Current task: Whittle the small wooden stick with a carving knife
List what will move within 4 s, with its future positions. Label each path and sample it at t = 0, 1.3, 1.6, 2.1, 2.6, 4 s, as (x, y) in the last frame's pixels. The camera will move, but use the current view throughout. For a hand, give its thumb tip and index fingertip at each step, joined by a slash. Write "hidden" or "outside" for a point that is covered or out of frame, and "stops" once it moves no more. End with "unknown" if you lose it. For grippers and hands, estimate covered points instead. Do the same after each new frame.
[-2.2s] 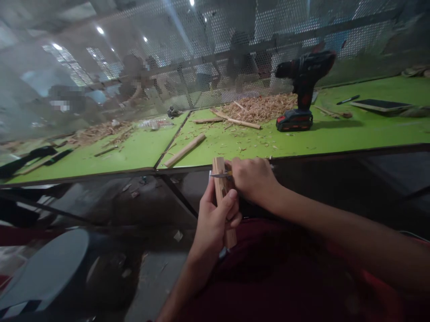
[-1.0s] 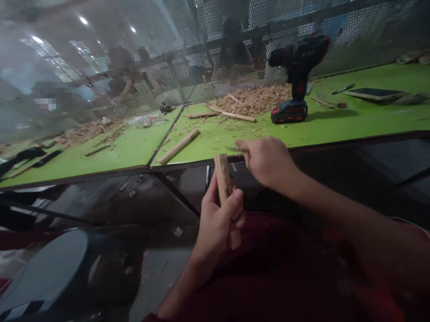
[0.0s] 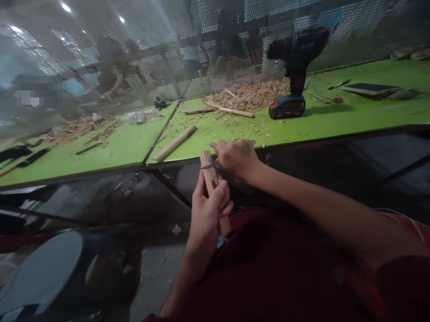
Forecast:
small wooden stick with green markings: (214, 191) (237, 204) (228, 195) (223, 175) (252, 189) (202, 151)
carving knife: (216, 164) (244, 119) (252, 152) (257, 201) (289, 147) (219, 165)
left hand: (229, 179)/(218, 173) (252, 197)/(242, 177) (241, 182)/(233, 175) (228, 170)/(213, 158) (250, 209)/(250, 204) (229, 162)/(221, 185)
right hand: (212, 146)/(222, 152) (242, 117)/(246, 124) (246, 148)/(256, 166) (240, 191)/(238, 198) (261, 157)/(256, 159) (222, 152)/(224, 156)

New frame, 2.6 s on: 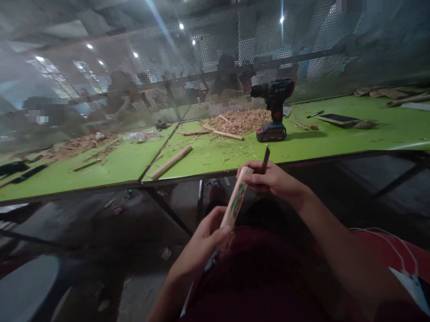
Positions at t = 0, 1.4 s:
small wooden stick with green markings: (234, 206) (191, 172)
carving knife: (264, 168) (209, 183)
left hand: (232, 225)/(235, 220) (213, 181)/(207, 203)
right hand: (241, 177)/(239, 178) (211, 171)/(213, 175)

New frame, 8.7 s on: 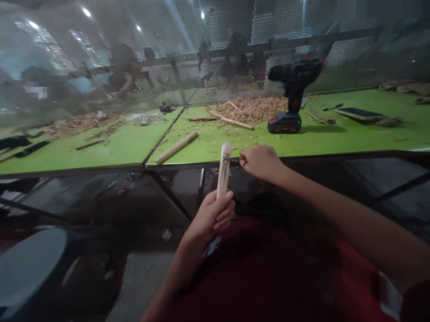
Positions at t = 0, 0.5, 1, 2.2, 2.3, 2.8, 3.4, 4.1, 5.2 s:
small wooden stick with green markings: (222, 183) (224, 184) (224, 182) (220, 178) (220, 178) (213, 179) (203, 185) (210, 187) (221, 191)
carving knife: (240, 158) (245, 160) (236, 184) (231, 174) (231, 168) (223, 157) (215, 148) (228, 149) (230, 174)
left hand: (233, 192)/(225, 202) (236, 197)/(227, 205) (233, 188)/(228, 202) (231, 185)/(224, 197) (234, 185)/(225, 197) (228, 186)/(220, 196) (214, 186)/(206, 201) (223, 196)/(215, 209) (231, 200)/(226, 211)
right hand: (243, 158)/(244, 158) (249, 162)/(250, 163) (238, 181)/(243, 184) (236, 168)/(237, 170) (236, 165)/(236, 167) (226, 150)/(227, 152) (214, 139)/(217, 142) (227, 144)/(231, 146) (238, 164)/(238, 168)

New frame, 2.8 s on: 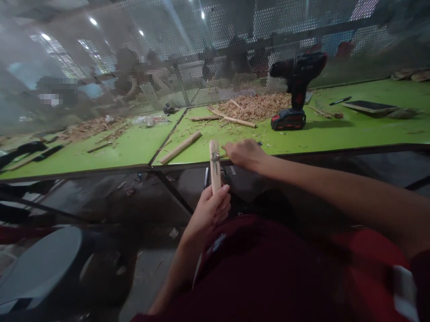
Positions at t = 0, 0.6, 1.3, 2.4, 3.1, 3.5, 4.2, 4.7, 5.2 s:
small wooden stick with green markings: (216, 178) (207, 184) (213, 186) (225, 190) (225, 187) (226, 184) (229, 188) (237, 192) (206, 190)
carving knife: (226, 156) (217, 148) (230, 147) (233, 172) (239, 163) (234, 183) (243, 156) (250, 147) (284, 173)
left hand: (231, 184)/(224, 195) (218, 185)/(210, 200) (227, 194)/(219, 207) (235, 199)/(230, 209) (236, 197)/(231, 206) (235, 195)/(231, 203) (241, 197)/(233, 207) (247, 202)/(237, 212) (217, 196)/(209, 208)
right hand: (229, 149)/(230, 151) (217, 139)/(220, 141) (230, 142)/(233, 145) (241, 162)/(241, 166) (244, 159)/(246, 161) (241, 172)/(241, 175) (251, 150)/(251, 153) (257, 145)/(253, 150) (273, 182)/(283, 185)

